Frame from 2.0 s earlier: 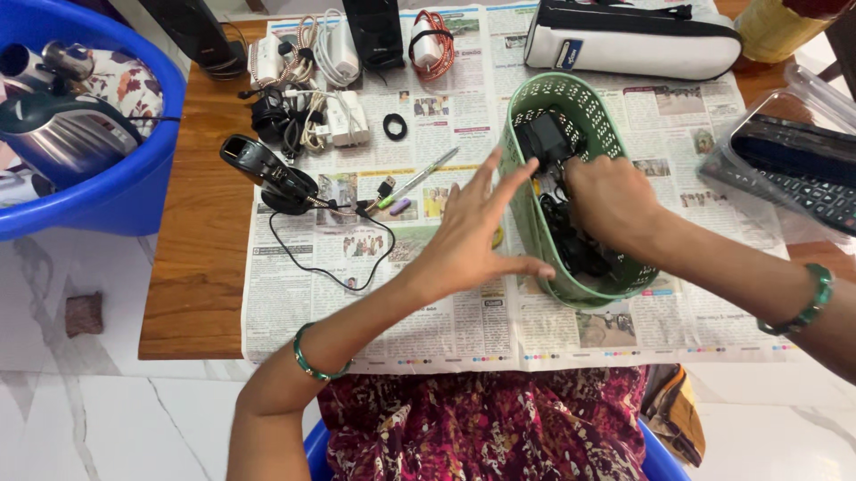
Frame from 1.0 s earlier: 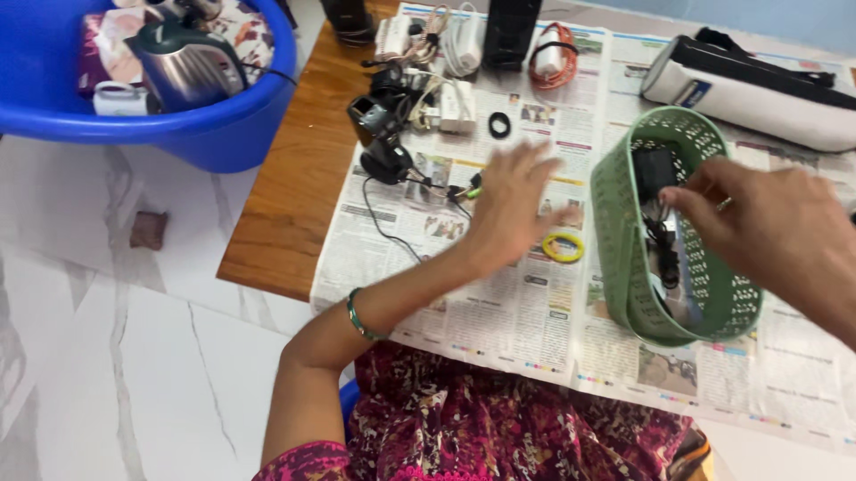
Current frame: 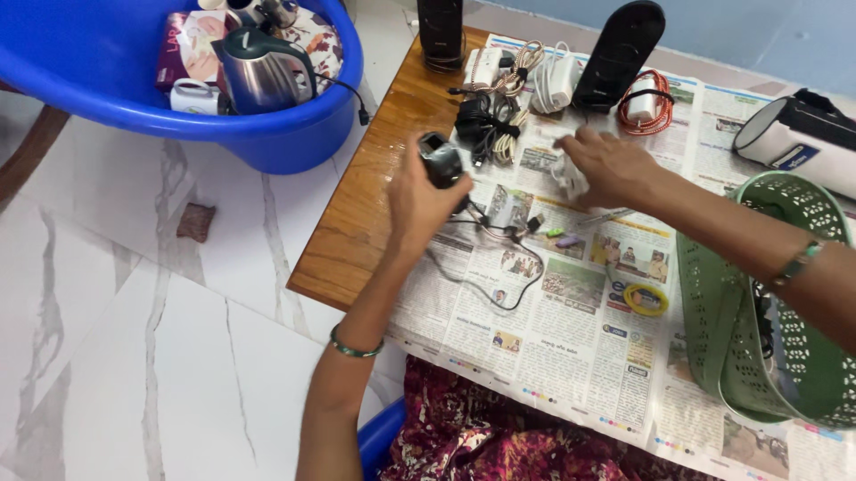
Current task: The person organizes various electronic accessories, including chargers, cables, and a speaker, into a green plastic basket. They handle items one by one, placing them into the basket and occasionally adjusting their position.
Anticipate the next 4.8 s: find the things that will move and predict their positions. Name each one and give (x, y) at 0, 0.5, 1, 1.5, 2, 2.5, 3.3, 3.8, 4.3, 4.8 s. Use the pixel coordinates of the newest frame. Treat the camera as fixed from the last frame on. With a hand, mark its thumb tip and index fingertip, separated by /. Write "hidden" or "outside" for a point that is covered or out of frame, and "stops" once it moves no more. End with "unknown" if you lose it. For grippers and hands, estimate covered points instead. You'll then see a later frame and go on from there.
black USB charging tower: (443, 163) (427, 167) (429, 174) stops
white charger with white cord: (571, 174) (593, 182) stops
cream cable bundle with black strap: (506, 131) (514, 140) (570, 179) (800, 239) outside (824, 326) (768, 341) (777, 359) stops
dark grey cable bundle: (484, 131) (484, 131) (484, 131) (484, 131) (484, 131) (484, 131) (484, 131) (484, 131) (501, 114) (758, 176)
left hand: (467, 177)/(427, 133) (457, 174)/(408, 125) (551, 204)/(519, 131) (738, 260)/(752, 241) (832, 321)/(839, 263) (746, 296)/(763, 213) (741, 297)/(757, 218) (734, 274)/(733, 198) (484, 139)/(478, 138) (680, 206)/(680, 193)
right hand: (574, 204)/(561, 141) (528, 151)/(518, 123) (596, 188)/(588, 174) (833, 233)/(817, 213) outside (821, 300)/(831, 287) (787, 317)/(781, 316) (776, 314)/(779, 312) (679, 245)/(678, 207) (791, 173)/(799, 122)

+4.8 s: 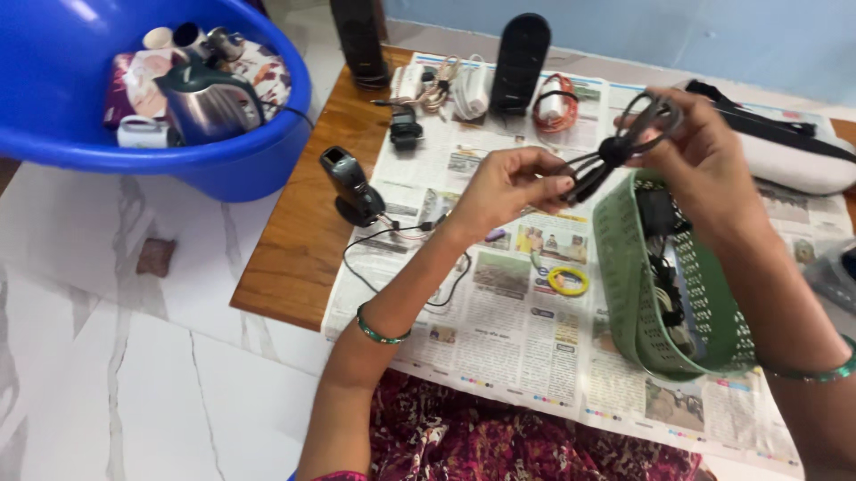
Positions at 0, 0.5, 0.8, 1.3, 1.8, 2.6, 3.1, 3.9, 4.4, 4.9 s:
dark grey cable bundle: (617, 148) (647, 165) (642, 161) (665, 174) (734, 233) (651, 232) (665, 246) stops
black charger with wrapped cord: (404, 127) (404, 127) (404, 127) (404, 127) (404, 127) (404, 127) (404, 127) (404, 127) (410, 134) (547, 178)
left hand: (565, 182)/(568, 172) (593, 200)/(593, 193) (594, 206)/(582, 197) (618, 215)/(604, 199) (641, 283)/(643, 199) (634, 277)/(636, 212) (591, 233)/(586, 192) (456, 210)/(448, 199) (453, 208)/(442, 191) (488, 211)/(456, 166)
right hand: (637, 142)/(641, 99) (694, 139)/(686, 116) (705, 138)/(695, 120) (686, 178)/(691, 140) (739, 220)/(744, 199) (660, 259)/(654, 247) (656, 211)/(669, 196) (415, 160)/(392, 112) (418, 156)/(396, 133) (570, 167)/(523, 162)

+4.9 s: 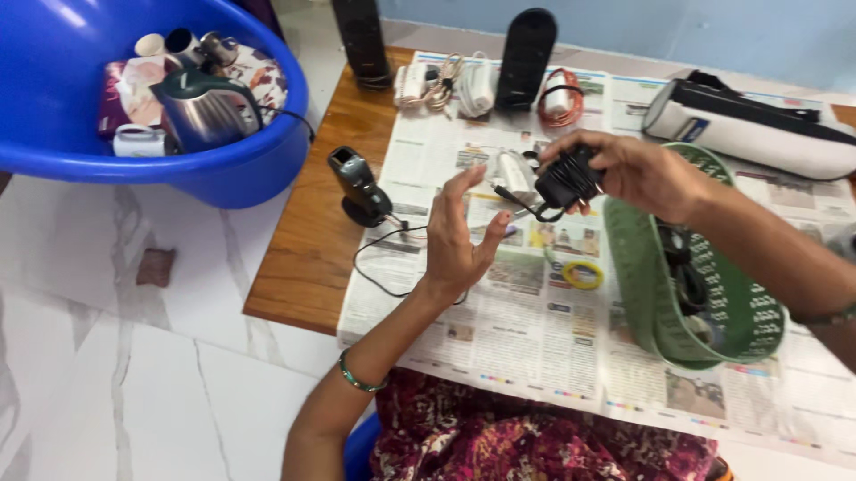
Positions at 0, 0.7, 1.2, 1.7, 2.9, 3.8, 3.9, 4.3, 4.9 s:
black charger with wrapped cord: (567, 178) (763, 195) (730, 271) (692, 286) hidden hidden hidden (694, 286) (694, 286)
white charger with braided cable: (412, 84) (412, 84) (412, 84) (412, 84) (412, 84) (421, 84) (447, 77) (620, 114) (818, 180)
left hand: (509, 212)/(477, 169) (697, 213)/(690, 196) (669, 261)/(644, 164) (658, 281)/(656, 181) (485, 175)/(466, 158) (491, 172)/(474, 157) (492, 172)/(477, 159) (504, 188)/(493, 173) (611, 206)/(604, 192)
right hand: (590, 166)/(541, 163) (815, 205)/(766, 161) (732, 298)/(711, 253) (685, 310)/(677, 269) (439, 94)/(438, 74) (427, 113)/(422, 68) (457, 84)/(441, 67) (670, 92)/(617, 107) outside/(801, 163)

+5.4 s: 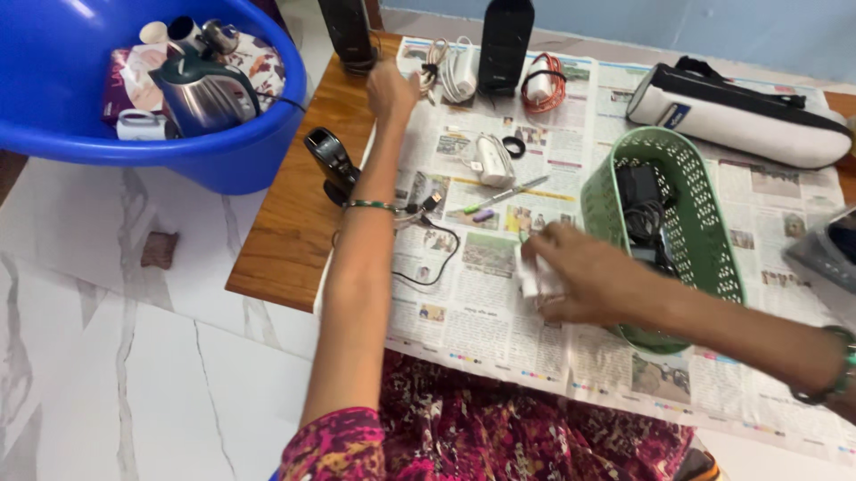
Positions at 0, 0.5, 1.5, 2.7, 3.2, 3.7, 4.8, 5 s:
black USB charging tower: (332, 164) (332, 164) (332, 164) (332, 164) (332, 164) (332, 164) (380, 46) (376, 50)
rose-gold cable bundle: (431, 71) (418, 73) (736, 167) (631, 184) (620, 186) stops
thin black cable: (425, 282) (425, 282) (425, 282) (425, 282) (425, 282) (425, 282) (424, 172) (453, 271)
short braided USB cable: (412, 218) (412, 218) (412, 218) (412, 218) (412, 218) (412, 218) (463, 45) (464, 44)
left hand: (418, 72)/(399, 70) (414, 82)/(408, 80) (646, 251)/(630, 159) (582, 250)/(570, 181) (464, 215)/(450, 192) (353, 164)/(299, 130) (399, 35)/(374, 5) (397, 36)/(372, 5)
right hand: (543, 321)/(528, 260) (533, 311)/(520, 248) (734, 157)/(738, 141) (645, 153)/(658, 150) (498, 119)/(507, 112) (416, 164)/(420, 154) (460, 172)/(448, 151) (520, 140)/(485, 174)

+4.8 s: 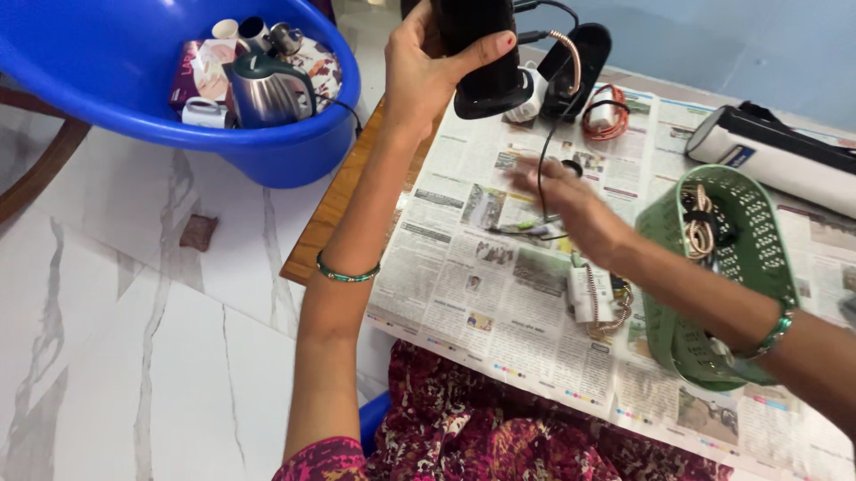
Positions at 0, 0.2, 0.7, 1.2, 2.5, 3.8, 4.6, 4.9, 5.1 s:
black USB charging tower: (481, 51) (475, 53) (444, 120) (470, 157) (557, 163) (554, 160) (543, 158) (465, 116) (433, 107)
thin black cable: (542, 167) (551, 264) (604, 207) (610, 191) (631, 196) (625, 192) (609, 207) (657, 154) (691, 142)
short braided USB cable: (572, 56) (571, 56) (522, 120) (536, 159) (642, 180) (643, 167) (625, 161) (546, 99) (523, 91)
left hand: (502, 42)/(478, 13) (498, 43)/(474, 13) (460, 115)/(449, 98) (484, 154)/(473, 139) (565, 149)/(563, 128) (567, 141)/(568, 127) (559, 142)/(554, 127) (466, 89)/(467, 78) (433, 78)/(443, 75)
right hand: (535, 178)/(518, 158) (599, 154)/(557, 184) (618, 209)/(626, 190) (545, 261)/(551, 255) (622, 203)/(625, 197) (633, 190)/(625, 182) (615, 201)/(612, 179) (697, 183)/(689, 173) (751, 146)/(739, 156)

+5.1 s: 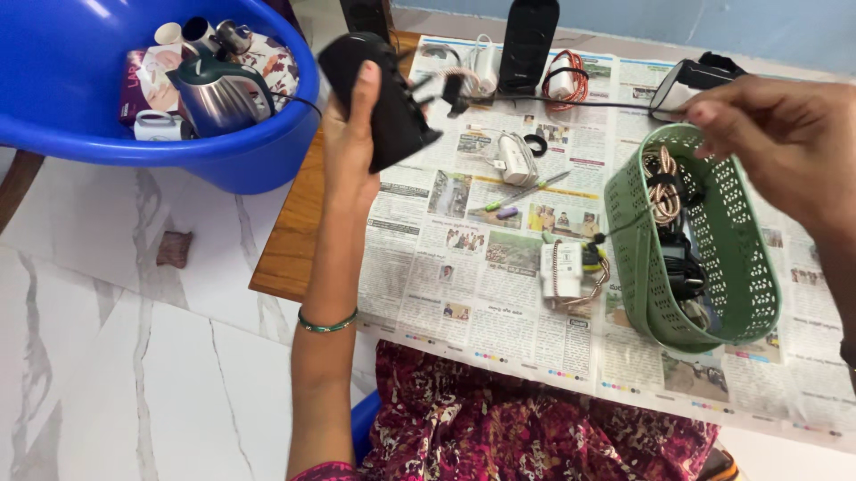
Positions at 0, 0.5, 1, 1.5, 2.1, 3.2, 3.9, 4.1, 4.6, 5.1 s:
black USB charging tower: (377, 102) (542, 207) (573, 171) (456, 115) (440, 136) (542, 197) (536, 182) (523, 157) (485, 122) (471, 149)
thin black cable: (642, 108) (621, 106) (577, 148) (532, 191) (590, 292) (606, 196) (612, 165) (613, 126) (539, 205) (539, 205)
short braided USB cable: (461, 75) (554, 133) (682, 215) (547, 112) (520, 134) hidden hidden (608, 151) (486, 287) (499, 311)
left hand: (369, 71)/(384, 66) (569, 202)/(569, 184) (578, 180)/(592, 104) (467, 93)/(472, 67) (453, 118)/(450, 99) (553, 183)/(558, 152) (549, 163)/(555, 136) (523, 123)/(560, 121) (462, 81)/(509, 89) (458, 116)/(497, 108)
right hand: (703, 105)/(693, 116) (654, 1)/(637, 47) (565, 149)/(562, 124) (598, 128)/(596, 119) (616, 314)/(594, 296) (617, 205)/(619, 183) (647, 168)/(628, 142) (666, 133)/(614, 138) (558, 221)/(548, 203) (511, 268)/(518, 264)

